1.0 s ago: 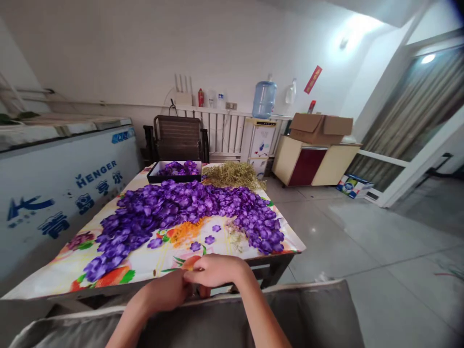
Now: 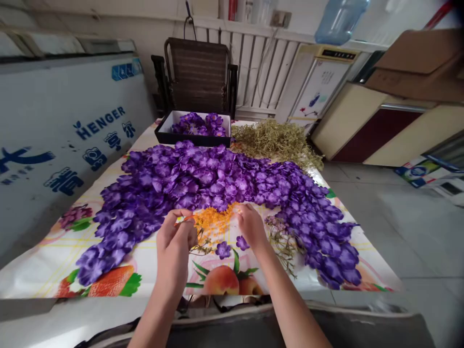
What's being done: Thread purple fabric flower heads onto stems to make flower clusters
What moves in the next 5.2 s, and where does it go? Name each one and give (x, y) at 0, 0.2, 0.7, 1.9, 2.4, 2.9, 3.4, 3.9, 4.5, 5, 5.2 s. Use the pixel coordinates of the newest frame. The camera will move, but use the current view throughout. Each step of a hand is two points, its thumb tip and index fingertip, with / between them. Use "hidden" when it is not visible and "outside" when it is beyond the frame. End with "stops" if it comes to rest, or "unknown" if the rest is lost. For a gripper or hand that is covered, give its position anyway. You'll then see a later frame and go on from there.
green stem sprig: (197, 246) (197, 246) hidden hidden (220, 244) (220, 248) (223, 246) (222, 247) (229, 254) (227, 246) (224, 248)
purple fabric flower head: (223, 250) (223, 250) (225, 249) (242, 232) (239, 226) (237, 227) (237, 227) (241, 232) (245, 229) (242, 223) (239, 225)
small orange flower center: hidden hidden hidden (258, 221) (249, 222) (240, 223) (239, 223) (245, 233) hidden hidden hidden
left hand: (194, 218)/(190, 218) (193, 215)/(191, 216) (220, 252)/(227, 247) (238, 246)/(241, 246) (231, 229)/(233, 226) (238, 223)/(237, 235) (239, 221)/(236, 239) (245, 237)/(237, 232) (246, 228)/(242, 237) (242, 223)/(240, 232) (239, 226)/(237, 236)
right hand: (235, 212)/(236, 209) (234, 212)/(236, 210) (246, 207)/(244, 208) (259, 218)/(258, 221) (241, 221)/(241, 225) (239, 221)/(239, 225) (239, 228)/(239, 227) (242, 237)/(240, 227) (254, 228)/(243, 231) (245, 227)/(240, 226) (242, 229)/(237, 228)

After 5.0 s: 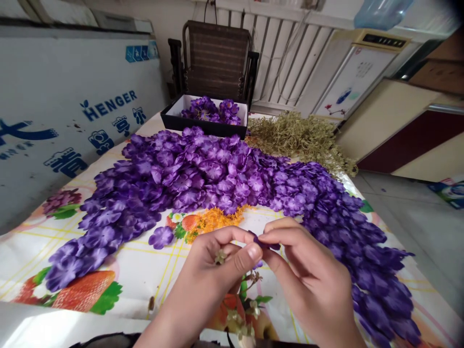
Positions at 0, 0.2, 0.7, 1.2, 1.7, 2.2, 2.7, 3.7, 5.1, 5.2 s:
green stem sprig: (241, 293) (238, 296) (229, 304) (222, 328) (233, 325) (238, 299) (235, 290) (234, 284) hidden hidden
purple fabric flower head: (264, 243) (260, 246) (252, 250) (252, 265) (259, 261) (259, 247) (252, 237) (255, 251) (271, 242) (267, 239)
left hand: (265, 243)/(258, 255) (261, 249)/(253, 261) (256, 256)/(246, 266) (252, 263)/(241, 277) (260, 262)/(252, 277) (259, 242)/(252, 261) (254, 237)/(251, 245) (256, 236)/(248, 260) (222, 256)/(229, 259) (227, 258)/(233, 262)
right hand: (266, 248)/(260, 248) (261, 251)/(256, 251) (249, 256)/(245, 257) (247, 268)/(241, 269) (254, 265)/(250, 262) (254, 252)/(254, 247) (259, 243)/(248, 236) (258, 248)/(259, 258) (271, 238)/(276, 243) (266, 236)/(272, 241)

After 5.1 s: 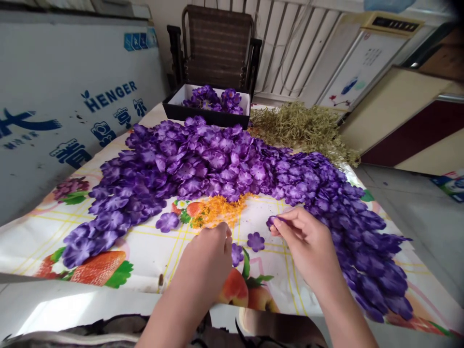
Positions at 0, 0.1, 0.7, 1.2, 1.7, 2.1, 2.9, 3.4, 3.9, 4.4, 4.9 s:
purple fabric flower head: (273, 223) (269, 221) (261, 207) (261, 207) (264, 206) (265, 205) (247, 209) (240, 246) (251, 239) (274, 212) (286, 211)
purple fabric flower head: (167, 222) (167, 222) (167, 222) (167, 222) (167, 222) (167, 222) (166, 211) (232, 226) (245, 237) (273, 211) (284, 210)
left hand: (225, 237)/(232, 241) (230, 239)/(236, 243) (237, 230)/(243, 224) (248, 243)/(262, 242) (246, 249)/(269, 237) (253, 259)/(283, 248) (170, 209)/(170, 213) (230, 231)/(234, 233) (240, 239)/(252, 238) (247, 251)/(262, 251) (251, 238)/(257, 243)
right hand: (273, 219)/(277, 225) (268, 218)/(273, 223) (259, 203)/(263, 208) (259, 202)/(262, 208) (262, 201)/(264, 206) (264, 201)/(265, 205) (247, 209)/(250, 209) (250, 240)/(235, 249) (256, 235)/(246, 243) (270, 209)/(269, 214) (280, 208)/(280, 215)

